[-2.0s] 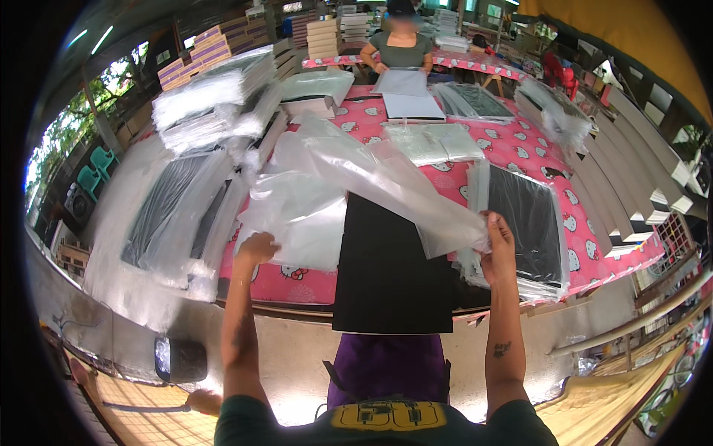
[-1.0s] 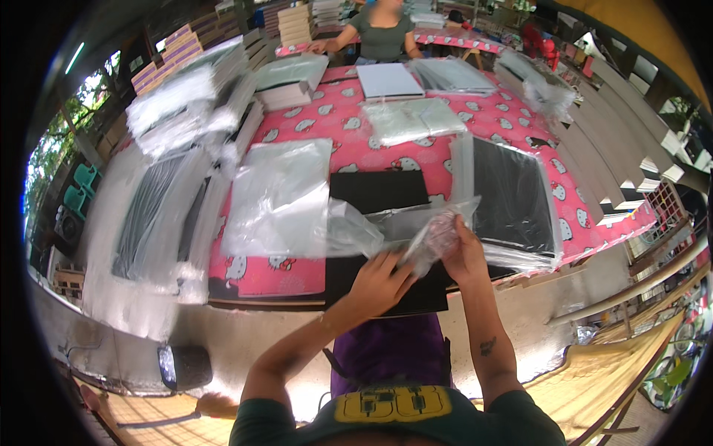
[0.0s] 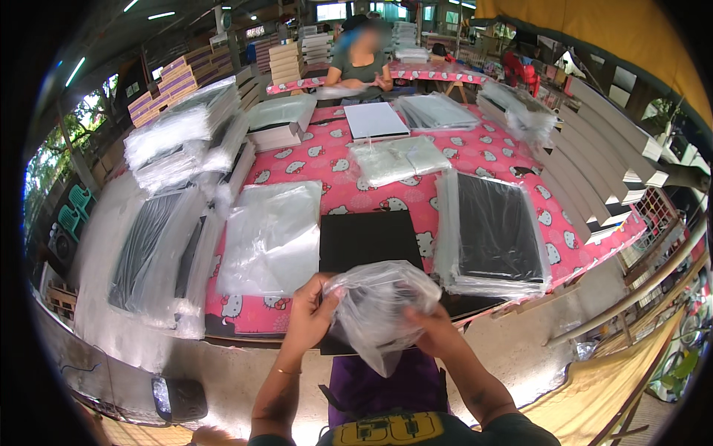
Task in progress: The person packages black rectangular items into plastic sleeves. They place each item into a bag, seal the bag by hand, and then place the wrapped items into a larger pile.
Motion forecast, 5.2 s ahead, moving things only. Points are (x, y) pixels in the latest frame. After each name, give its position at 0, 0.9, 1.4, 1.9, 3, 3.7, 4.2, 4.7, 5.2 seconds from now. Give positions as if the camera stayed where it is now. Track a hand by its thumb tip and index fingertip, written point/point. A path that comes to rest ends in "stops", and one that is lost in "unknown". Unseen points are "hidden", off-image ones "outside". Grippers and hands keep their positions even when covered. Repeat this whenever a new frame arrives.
black and white rectangular board: (372, 262) (372, 262) (372, 262) (375, 283) (363, 206) (442, 160) (486, 228) (495, 233) (495, 233)
clear plastic sleeve: (381, 307) (384, 317) (384, 316) (377, 363) (363, 200) (442, 160) (486, 228) (495, 233) (495, 233)
clear plastic sleeve: (271, 237) (271, 237) (271, 237) (271, 237) (271, 237) (271, 237) (271, 237) (343, 273) (357, 287)
left hand: (339, 291)/(339, 289) (324, 335)/(328, 330) (304, 313)/(321, 322) (313, 358)/(315, 347) (296, 277)/(302, 267) (397, 208)/(399, 208) (256, 278)/(262, 262) (349, 254)/(330, 261) (364, 274)/(354, 277)
right hand: (411, 311)/(405, 292) (480, 286)/(456, 285) (460, 308)/(445, 311) (437, 355)/(441, 333) (445, 254)/(436, 249) (499, 222)/(488, 214) (540, 256)/(544, 257) (416, 233)/(400, 228) (393, 276)/(391, 275)

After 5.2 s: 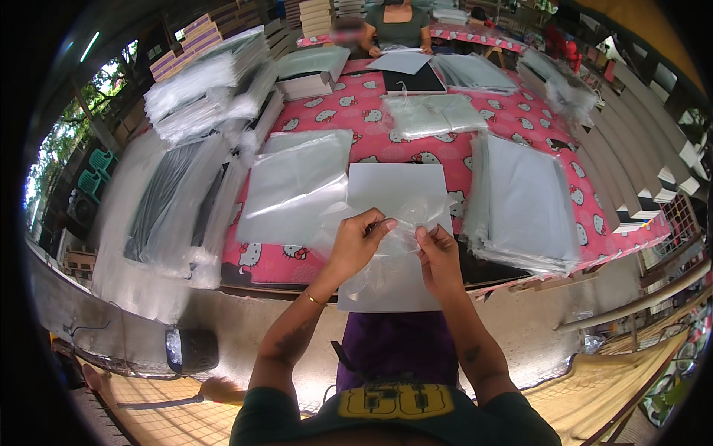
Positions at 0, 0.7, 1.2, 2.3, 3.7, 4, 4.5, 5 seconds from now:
black and white rectangular board: (397, 232) (397, 232) (397, 232) (397, 232) (394, 142) (392, 172) (483, 128) (529, 195)
clear plastic sleeve: (384, 240) (391, 241) (397, 230) (413, 273) (394, 138) (393, 171) (483, 128) (526, 196)
left hand: (392, 226)/(381, 229) (310, 236)/(308, 226) (327, 224)/(325, 200) (351, 265)/(350, 276) (310, 194)/(316, 183) (335, 219)/(332, 206) (448, 157)/(442, 172) (307, 217)/(300, 204)
right hand: (422, 232)/(420, 231) (461, 249)/(456, 233) (471, 254)/(485, 252) (479, 259)/(461, 258) (483, 184)/(471, 179) (459, 221)/(455, 217) (544, 203)/(533, 191) (571, 240)/(567, 239)

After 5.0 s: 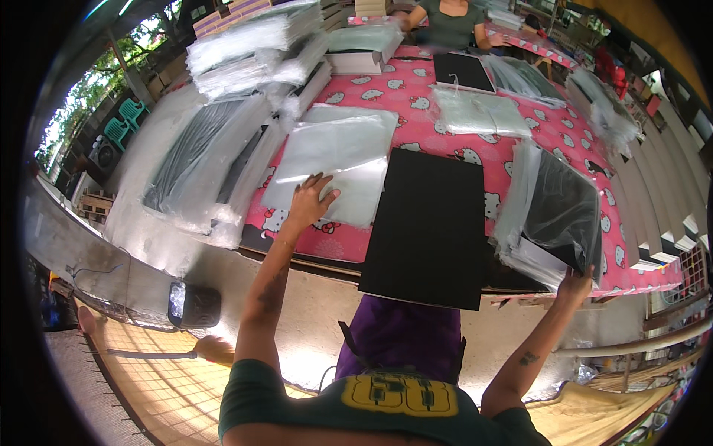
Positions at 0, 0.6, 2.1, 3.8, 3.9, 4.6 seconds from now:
black and white rectangular board: (428, 225) (428, 225) (428, 225) (428, 225) (428, 225) (445, 241)
clear plastic sleeve: (334, 162) (331, 147) (437, 233) (423, 306) (414, 320) (468, 249)
left hand: (339, 193)/(334, 179) (360, 135)/(346, 118) (390, 218)/(390, 213) (345, 278)/(355, 267) (350, 302)/(353, 283) (285, 219)/(317, 179)
right hand: (591, 265)/(587, 262) (587, 276)/(601, 273) (483, 236)/(471, 221) (482, 335)/(476, 321) (469, 329)/(475, 309) (584, 261)/(577, 218)

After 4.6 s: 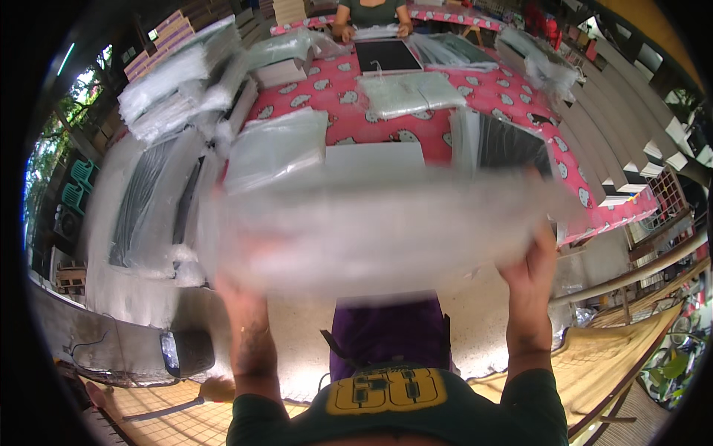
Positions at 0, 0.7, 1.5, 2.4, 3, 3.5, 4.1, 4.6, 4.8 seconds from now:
black and white rectangular board: (384, 229) (375, 147) (379, 114) (501, 170) stops
clear plastic sleeve: (384, 234) (373, 139) (381, 112) (500, 169) stops
clear plastic sleeve: (276, 154) (276, 154) (276, 154) (265, 178) (271, 191) (365, 211) (376, 204) (388, 278) (401, 292)
left hand: (223, 245)/(244, 199) (301, 208)/(294, 191) (326, 199)/(327, 200) (275, 208)/(273, 203) (327, 182)/(322, 189) (320, 220)/(329, 215) (305, 217)/(294, 216) (364, 272)/(357, 271) (323, 256)/(343, 245)
right hand: (537, 214)/(521, 172) (443, 198)/(436, 192) (445, 198)/(435, 204) (557, 215)/(568, 214) (351, 197)/(351, 200) (430, 201)/(422, 201) (460, 248)/(463, 247) (475, 235)/(453, 242) (477, 244)/(453, 247)

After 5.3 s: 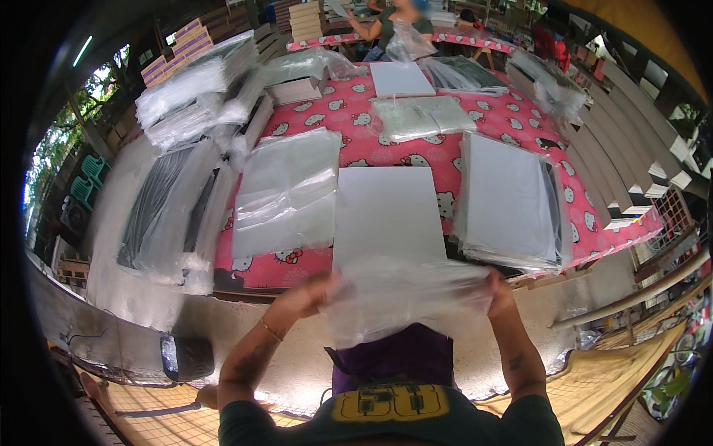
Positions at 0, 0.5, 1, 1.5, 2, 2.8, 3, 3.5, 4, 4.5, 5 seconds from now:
black and white rectangular board: (390, 236) (390, 236) (396, 254) (378, 137) (375, 153) (517, 197) (515, 200) (507, 202) stops
clear plastic sleeve: (407, 299) (380, 314) (394, 321) (378, 134) (376, 152) (514, 198) (512, 201) stops
clear plastic sleeve: (286, 193) (286, 193) (286, 193) (286, 193) (286, 193) (286, 193) (287, 191) (352, 201) (447, 231) (392, 250) (396, 276)
clear plastic sleeve: hidden hidden hidden hidden hidden hidden hidden (308, 218) (254, 196) (298, 202) (298, 202)
left hand: (333, 271)/(348, 277) (317, 309)/(326, 290) (327, 325)/(323, 312) (273, 183)/(288, 167) (328, 214)/(325, 204) (349, 222)/(346, 219) (294, 221)/(294, 215) (362, 215)/(360, 210) (226, 194)/(225, 199) (366, 242)/(366, 242) (342, 289)/(350, 285)
right hand: (483, 292)/(467, 291) (449, 335)/(438, 311) (471, 323)/(470, 315) (497, 167)/(484, 150) (446, 218)/(439, 219) (555, 238)/(555, 240) (567, 240)/(568, 248) (366, 223)/(351, 222) (545, 215)/(532, 210) (396, 250)/(395, 232) (420, 284)/(408, 267)

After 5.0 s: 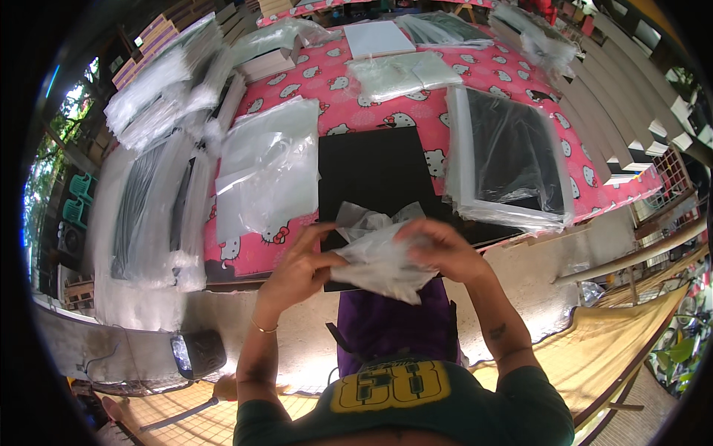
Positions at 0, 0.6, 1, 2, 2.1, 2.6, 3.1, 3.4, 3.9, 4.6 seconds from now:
black and white rectangular board: (377, 198) (377, 198) (377, 198) (377, 198) (379, 209) (374, 234) (357, 120) (362, 130) (410, 47) (500, 148)
clear plastic sleeve: (381, 254) (343, 284) (398, 283) (380, 299) (381, 301) (377, 310) (307, 113) (340, 129) (345, 42) (498, 147)
left hand: (331, 267)/(338, 262) (308, 280)/(311, 266) (350, 272)/(360, 276) (328, 302)/(321, 278) (328, 308)/(322, 284) (313, 312)/(307, 303) (246, 152)/(255, 135) (294, 213)/(298, 202) (357, 101)/(360, 99) (223, 201)/(223, 205)
right hand: (412, 256)/(397, 238) (471, 265)/(459, 245) (483, 266)/(455, 260) (453, 291)/(457, 261) (457, 288)/(462, 259) (477, 288)/(481, 276) (474, 123)/(458, 110) (444, 193)/(436, 188) (515, 169)/(506, 159) (544, 200)/(548, 198)

